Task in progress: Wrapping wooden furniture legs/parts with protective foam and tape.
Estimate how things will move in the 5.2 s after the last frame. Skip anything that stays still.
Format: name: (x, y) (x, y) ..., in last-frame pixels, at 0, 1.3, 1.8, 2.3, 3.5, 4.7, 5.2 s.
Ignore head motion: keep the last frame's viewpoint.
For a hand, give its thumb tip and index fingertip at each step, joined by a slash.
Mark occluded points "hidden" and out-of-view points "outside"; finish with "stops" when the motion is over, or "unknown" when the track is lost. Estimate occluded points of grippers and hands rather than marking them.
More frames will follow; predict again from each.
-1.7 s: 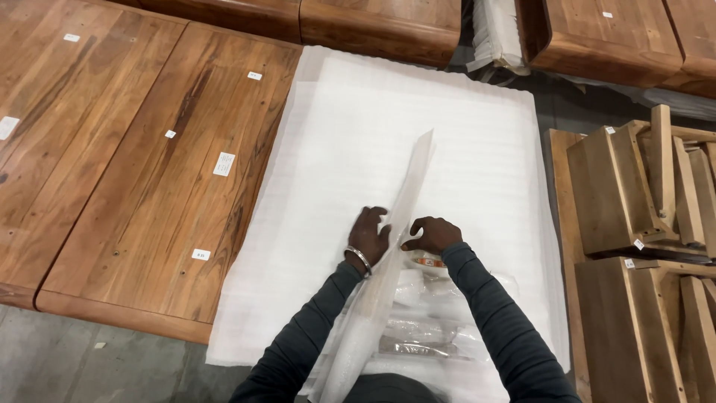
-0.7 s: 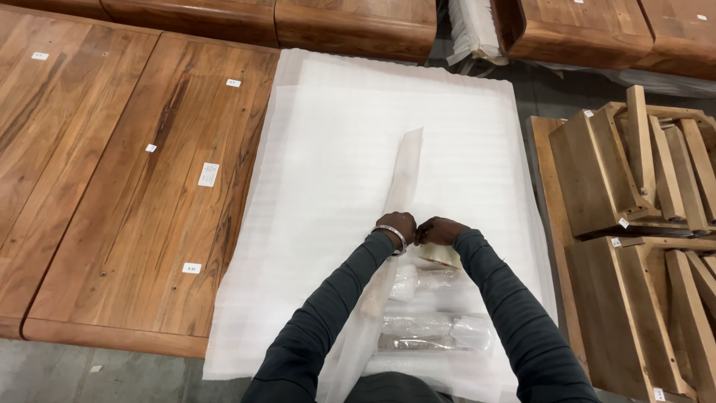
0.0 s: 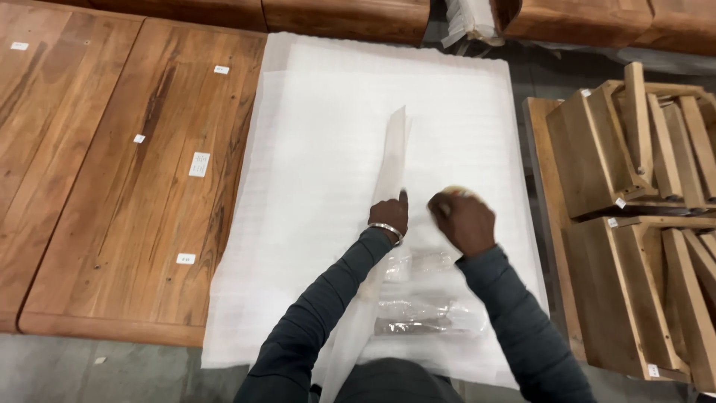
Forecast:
foam-wrapped wooden leg: (386, 222) (415, 214) (420, 225) (442, 224) (420, 213) (437, 208) (438, 206)
roll of clear packing tape: (456, 201) hidden (538, 355) hidden hidden hidden (477, 348)
left hand: (402, 217)/(403, 199) (415, 220)/(427, 193) (424, 226)/(435, 203) (441, 236)/(444, 206) (346, 211)/(351, 204) (384, 209)/(372, 188) (440, 223)/(416, 192)

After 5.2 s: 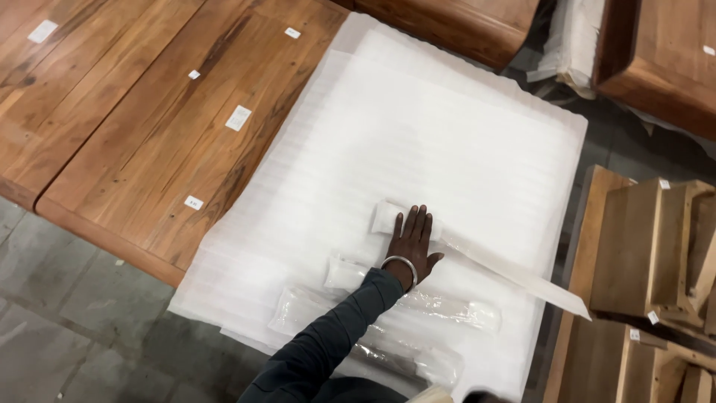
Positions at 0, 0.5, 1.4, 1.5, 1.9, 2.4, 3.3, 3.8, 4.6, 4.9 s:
foam-wrapped wooden leg: (445, 237) (444, 234) (432, 221) (431, 221) (426, 221) (438, 225) (443, 237) (446, 235) (458, 239) (461, 238)
roll of clear packing tape: (432, 396) (466, 365) (424, 217) (424, 218) (426, 220) (432, 222) (485, 250) (493, 250) (494, 234) (494, 234)
left hand: (442, 256)/(429, 215) (443, 252)/(432, 216) (435, 263)/(438, 228) (438, 265)/(442, 227) (397, 235)/(391, 216) (404, 231)/(370, 198) (411, 248)/(395, 201) (480, 252)/(458, 226) (482, 234)/(465, 229) (483, 235)/(466, 224)
right hand: (526, 390)/(520, 383) outside/(473, 399) (379, 207)/(404, 213) (375, 208)/(404, 215) (378, 205)/(407, 212) (387, 208)/(413, 217) (458, 244)/(461, 240) (470, 232)/(472, 213) (538, 283)/(538, 275) (539, 282)/(549, 278)

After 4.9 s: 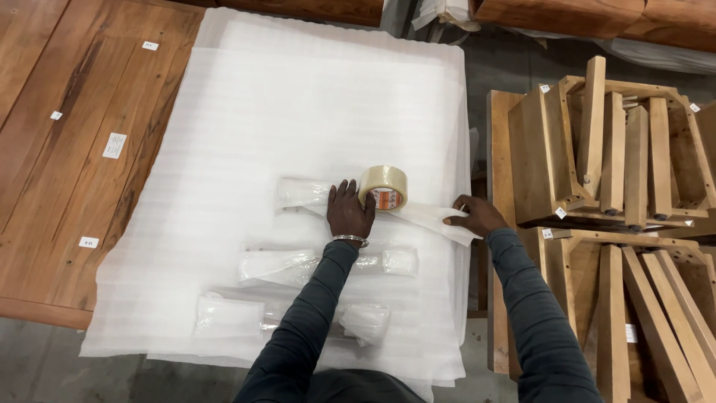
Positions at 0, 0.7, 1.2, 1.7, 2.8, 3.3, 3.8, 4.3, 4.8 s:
foam-wrapped wooden leg: (354, 201) (348, 198) (351, 198) (349, 198) (347, 202) (341, 199) (350, 201) (374, 214) (373, 221)
roll of clear packing tape: (384, 188) (384, 188) (385, 192) (381, 191) (447, 212) (462, 220) (477, 227) (492, 235) (488, 257)
left hand: (370, 193)/(358, 187) (373, 190)/(363, 179) (382, 202)/(353, 180) (416, 249)/(416, 208) (419, 249)/(411, 218) (427, 227)/(414, 192) (409, 209)/(394, 189) (457, 221)/(455, 212) (468, 232)/(467, 229)
right hand: (442, 222)/(453, 216) (419, 194)/(419, 185) (399, 186)/(410, 192) (395, 188)/(407, 187) (430, 214)/(433, 206) (404, 196)/(409, 186) (417, 200)/(412, 186) (470, 230)/(481, 220) (467, 236)/(470, 231)

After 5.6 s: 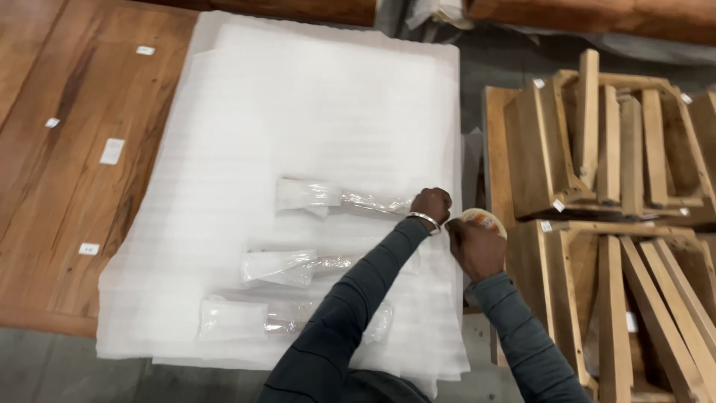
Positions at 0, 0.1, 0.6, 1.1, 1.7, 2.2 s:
foam-wrapped wooden leg: (356, 200) (354, 206) (352, 200) (355, 203) (230, 202) (193, 339)
roll of clear packing tape: (481, 227) (482, 238) (476, 286) (463, 242) (387, 183) (384, 181)
left hand: (445, 211)/(446, 205) (444, 208)/(448, 194) (439, 226)/(436, 217) (372, 221)/(375, 186) (247, 230)/(224, 219) (203, 338)/(204, 324)
right hand: (453, 231)/(452, 228) (466, 232)/(466, 228) (478, 272)/(476, 268) (458, 248)/(462, 233) (377, 205)/(364, 175) (333, 275)/(327, 247)

